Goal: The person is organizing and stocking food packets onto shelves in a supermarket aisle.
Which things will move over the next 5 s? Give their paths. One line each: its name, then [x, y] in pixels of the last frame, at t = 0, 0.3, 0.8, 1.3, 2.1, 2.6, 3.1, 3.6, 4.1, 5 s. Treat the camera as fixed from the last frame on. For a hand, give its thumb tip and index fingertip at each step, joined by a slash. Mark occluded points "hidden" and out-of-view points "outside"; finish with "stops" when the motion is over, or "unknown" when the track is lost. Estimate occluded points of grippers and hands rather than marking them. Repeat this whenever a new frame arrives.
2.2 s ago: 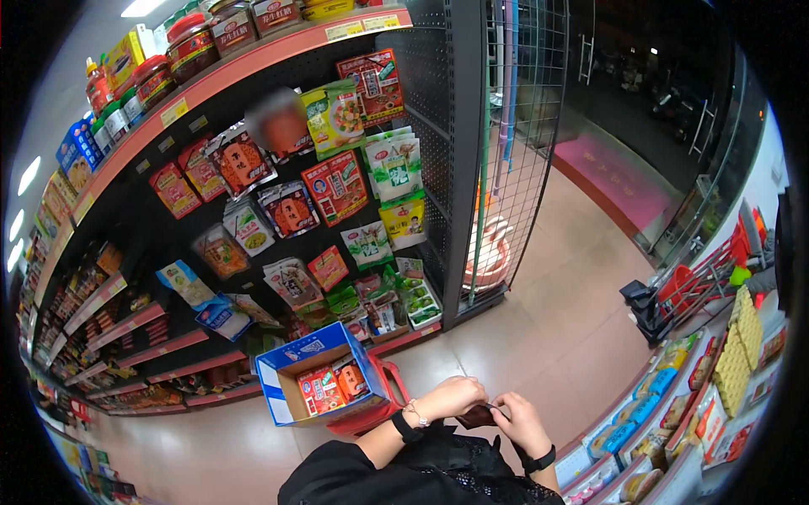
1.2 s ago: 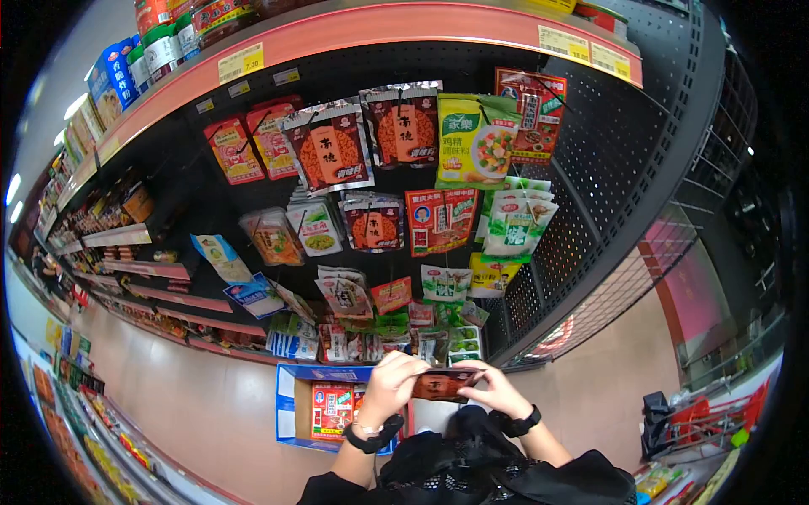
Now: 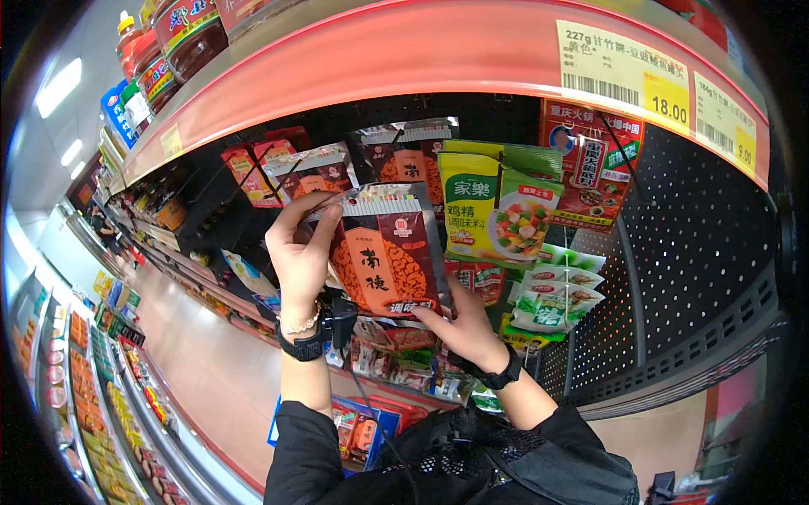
dark red Nande seasoning packet: [383, 256] [394, 246] [413, 188] stops
blue cardboard box: [348, 432] [348, 432] [348, 432] [348, 432] [348, 432] [348, 432] [348, 432] [331, 429] stops
left hand: [336, 204]/[329, 190] [353, 194]/[349, 180] [380, 140]/[378, 136] [348, 177]/[347, 160] [358, 423]/[352, 421] [362, 492]/[357, 486] outside outside/[309, 504] [284, 433]/[289, 431] [339, 425]/[323, 418]
right hand: [419, 309]/[426, 273] [424, 300]/[431, 266] [457, 303]/[462, 272] [463, 321]/[454, 316] [415, 380]/[410, 385] [359, 467]/[357, 469] [353, 496]/[348, 493] [357, 457]/[357, 454] [360, 457]/[359, 454] [354, 449]/[356, 446]

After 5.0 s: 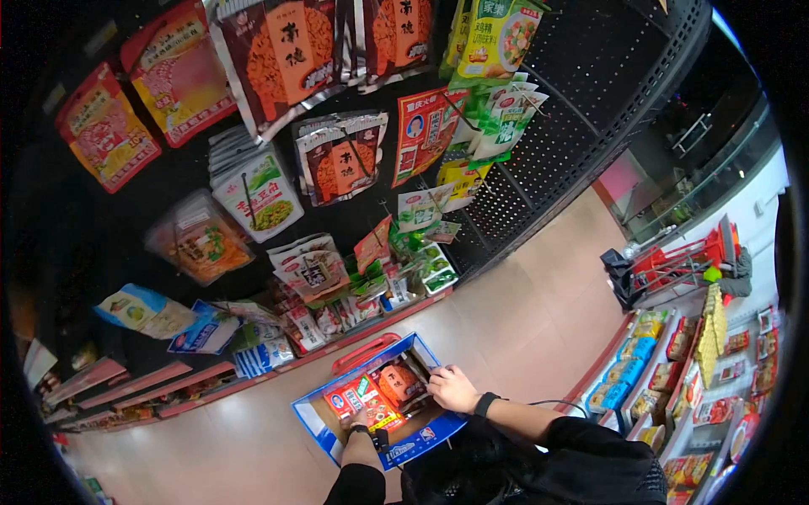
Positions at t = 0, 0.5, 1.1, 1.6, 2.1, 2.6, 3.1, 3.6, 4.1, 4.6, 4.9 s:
blue cardboard box: [377, 404] [378, 404] [378, 404] [379, 405] [381, 405] [397, 415] [361, 458] [444, 403] stops
red hot pot base packet: [363, 404] [368, 404] [369, 400] [375, 409] [369, 429] [415, 469] [496, 473] [419, 471] [449, 412] [526, 336] [530, 323]
red hot pot base packet: hidden hidden hidden hidden hidden hidden [505, 458] [514, 398] [534, 297] [504, 184] [488, 180]
left hand: [366, 400]/[342, 412] [366, 406]/[355, 408] [359, 408]/[354, 411] [365, 401]/[365, 398] [367, 418]/[367, 412] [414, 463]/[410, 446] [434, 469]/[434, 447] [364, 475]/[357, 449] [409, 418]/[406, 401] [494, 368]/[486, 350] [502, 356]/[493, 341]
right hand: [434, 389]/[431, 385] [435, 391]/[433, 387] [433, 389]/[433, 387] [435, 390]/[436, 389] [434, 398]/[424, 388] [443, 395]/[431, 383] [501, 404]/[477, 388] [533, 376]/[512, 370] [543, 277]/[529, 282] [505, 169]/[492, 178] [488, 165]/[475, 173]

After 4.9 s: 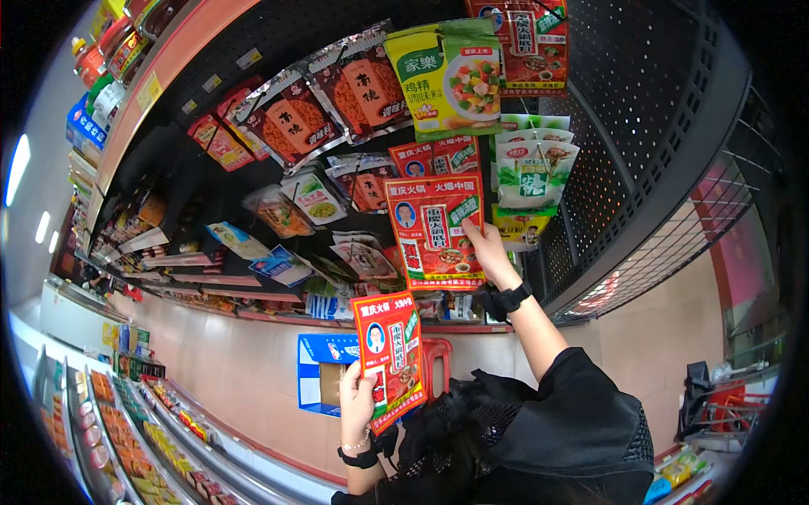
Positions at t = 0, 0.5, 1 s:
red hot pot base packet: [391, 360] [399, 349] [416, 312]
red hot pot base packet: [437, 231] [438, 197] [445, 175]
left hand: [371, 370]/[374, 356] [378, 361]/[380, 346] [378, 334]/[383, 314]
right hand: [465, 217]/[457, 221] [464, 182]/[459, 190] [473, 247]/[465, 233]

